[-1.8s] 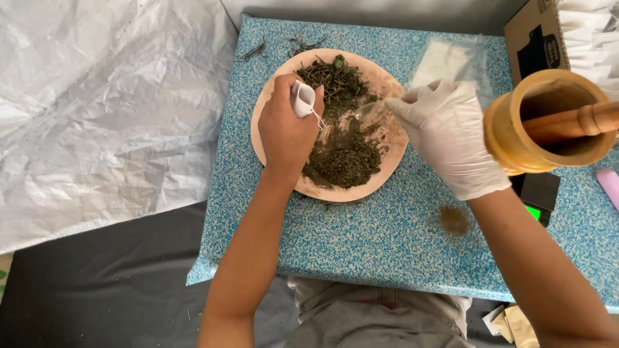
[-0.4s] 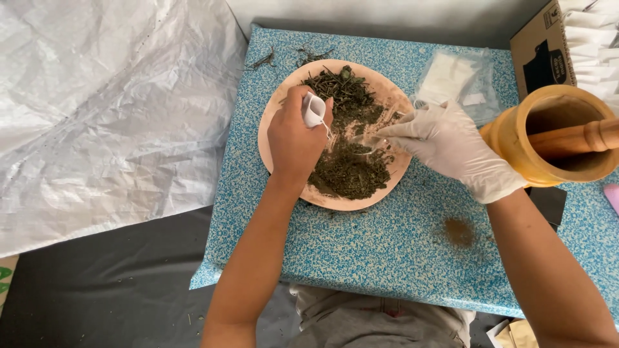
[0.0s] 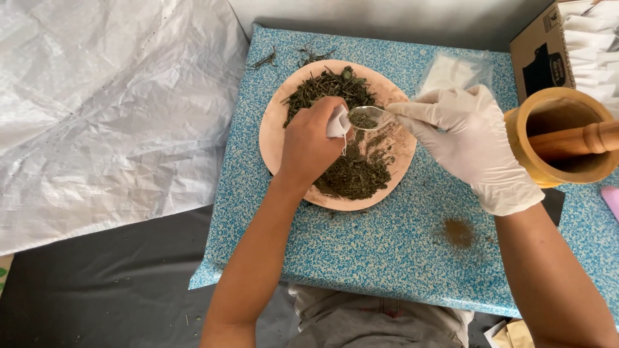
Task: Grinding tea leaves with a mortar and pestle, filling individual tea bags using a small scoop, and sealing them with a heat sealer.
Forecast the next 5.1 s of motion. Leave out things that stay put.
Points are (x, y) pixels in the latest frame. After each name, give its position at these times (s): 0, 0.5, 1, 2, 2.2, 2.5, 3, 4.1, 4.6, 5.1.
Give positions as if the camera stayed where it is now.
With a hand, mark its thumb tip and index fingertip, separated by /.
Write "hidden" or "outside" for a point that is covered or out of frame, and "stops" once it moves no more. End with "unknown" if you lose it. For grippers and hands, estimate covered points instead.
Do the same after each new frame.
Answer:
clear plastic spoon: (377, 117) (378, 106) (380, 94) (355, 131) stops
white drawstring tea bag: (338, 122) (345, 127) (328, 117) (499, 187) (540, 226) (587, 202) (559, 196) (564, 197) (564, 202) hidden
left hand: (348, 126)/(344, 112) (352, 130)/(349, 116) (349, 115)/(336, 112) (506, 202)/(507, 191) (542, 225)/(543, 203) (486, 223)/(489, 208) (489, 178)/(499, 155) (479, 187)/(494, 169) (476, 186)/(484, 166) (449, 157)/(466, 139)
right hand: (406, 119)/(392, 111) (396, 144)/(403, 110) (410, 94)/(425, 90) (518, 213)/(521, 180) (561, 230)/(563, 218) (616, 211)/(611, 201) (613, 190)/outside (553, 197)/(577, 175) (567, 198)/(575, 190) unknown

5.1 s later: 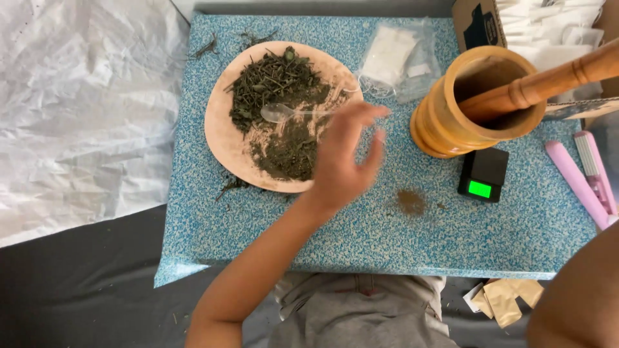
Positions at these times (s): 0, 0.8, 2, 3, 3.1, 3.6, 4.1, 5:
white drawstring tea bag: hidden hidden hidden (451, 139) (454, 138) (352, 127) (343, 136) (358, 117)
plastic pack of empty tea bags: (389, 55) (383, 51) (342, 133) (403, 64) (394, 67) stops
left hand: (379, 129)/(388, 109) (308, 89)/(312, 68) (362, 139)/(333, 95) (383, 68)/(440, 39) (368, 77)/(431, 25) (387, 140)/(365, 90) (359, 135)/(354, 110) (351, 126)/(356, 125)

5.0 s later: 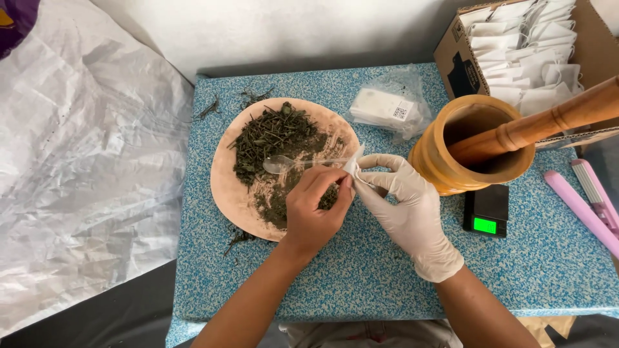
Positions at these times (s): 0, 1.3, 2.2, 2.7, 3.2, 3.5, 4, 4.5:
white drawstring tea bag: (353, 166) (351, 161) (348, 185) (347, 189) (347, 196) (343, 199) (345, 205) (343, 211)
left hand: (347, 176)/(352, 174) (338, 174)/(340, 176) (352, 173)/(359, 148) (355, 176)/(355, 152) (370, 198)/(368, 178) (362, 212)/(370, 189) (365, 218)/(374, 196) (366, 216)/(369, 196)
right hand: (353, 174)/(352, 175) (364, 179)/(352, 170) (358, 180)/(347, 170) (363, 187)/(361, 185) (384, 176)/(371, 161) (371, 195)/(347, 205) (357, 208)/(354, 206) (353, 222)/(351, 218)

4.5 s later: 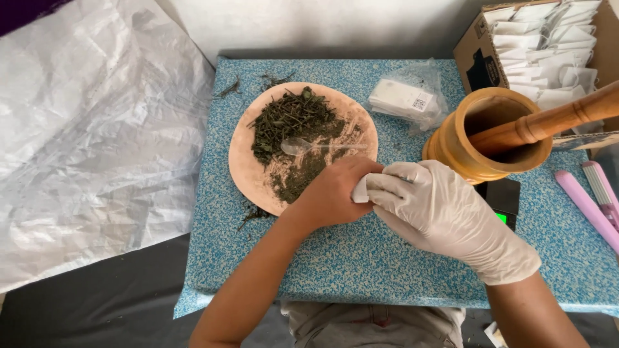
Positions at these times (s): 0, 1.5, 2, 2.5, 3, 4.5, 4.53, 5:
clear plastic spoon: (311, 146) (318, 166) (314, 166) (329, 123) (340, 192) (330, 167) (330, 167) (340, 158)
white drawstring tea bag: (362, 189) (264, 133) (267, 132) (267, 134) (266, 131) (271, 132) (271, 131) (286, 138)
left hand: (382, 198)/(386, 178) (279, 121)/(269, 124) (282, 123)/(270, 125) (283, 124)/(271, 125) (284, 124)/(270, 124) (287, 125)/(275, 125) (288, 125)/(275, 125) (302, 134)/(291, 133)
right hand: (374, 198)/(372, 195) (333, 159)/(327, 157) (324, 167)/(317, 161) (360, 133)/(338, 120) (358, 192)/(347, 182) (347, 172)/(337, 164) (346, 172)/(337, 163) (355, 162)/(342, 152)

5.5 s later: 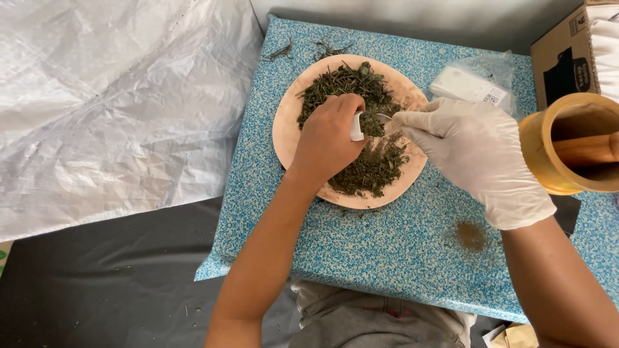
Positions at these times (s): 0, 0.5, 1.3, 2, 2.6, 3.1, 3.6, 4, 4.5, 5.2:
clear plastic spoon: (383, 119) (371, 120) (409, 104) (384, 131) stops
white drawstring tea bag: (356, 127) (354, 125) (356, 125) (373, 138) (367, 139) (367, 139) (403, 142) (436, 173) (530, 188) outside
left hand: (368, 139)/(362, 114) (373, 133)/(362, 115) (377, 128)/(368, 112) (399, 143)/(401, 102) (394, 149)/(384, 80) (396, 149)/(377, 78) (422, 165)/(425, 151) (460, 198)/(463, 182) (495, 228)/(491, 154) (481, 224)/(492, 201)
right hand: (406, 131)/(398, 116) (381, 110)/(401, 118) (426, 105)/(449, 110) (421, 115)/(420, 85) (399, 148)/(369, 129) (398, 149)/(366, 145) (429, 142)/(426, 135) (465, 169)/(456, 156) (556, 187)/(571, 185) outside

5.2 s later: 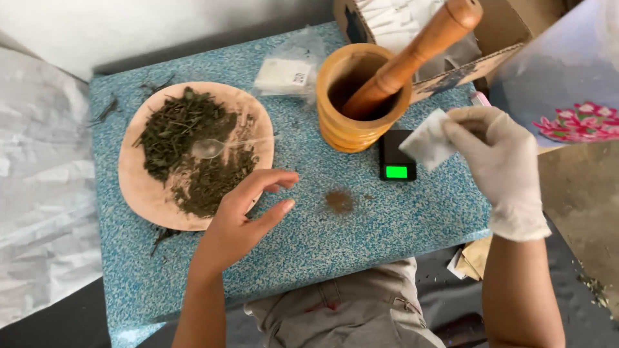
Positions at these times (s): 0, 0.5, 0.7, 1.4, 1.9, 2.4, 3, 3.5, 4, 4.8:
white drawstring tea bag: (428, 140) (400, 143) (400, 143) (400, 143) (400, 143) (404, 142) (257, 203) (236, 202) (297, 196) (485, 10)
left hand: (289, 203)/(298, 176) (313, 192)/(320, 172) (311, 155)/(313, 135) (305, 146)/(299, 124) (302, 145)/(298, 124) (294, 159)/(290, 139) (254, 209)/(259, 198) (227, 201)/(228, 195) (309, 203)/(310, 193) (395, 196)/(404, 179)
right hand: (441, 128)/(444, 115) (430, 110)/(427, 96) (437, 107)/(438, 94) (419, 117)/(422, 108) (414, 120)/(419, 114) (429, 127)/(426, 131) (262, 197)/(262, 192) (241, 196)/(238, 188) (310, 194)/(303, 192) (499, 19)/(489, 10)

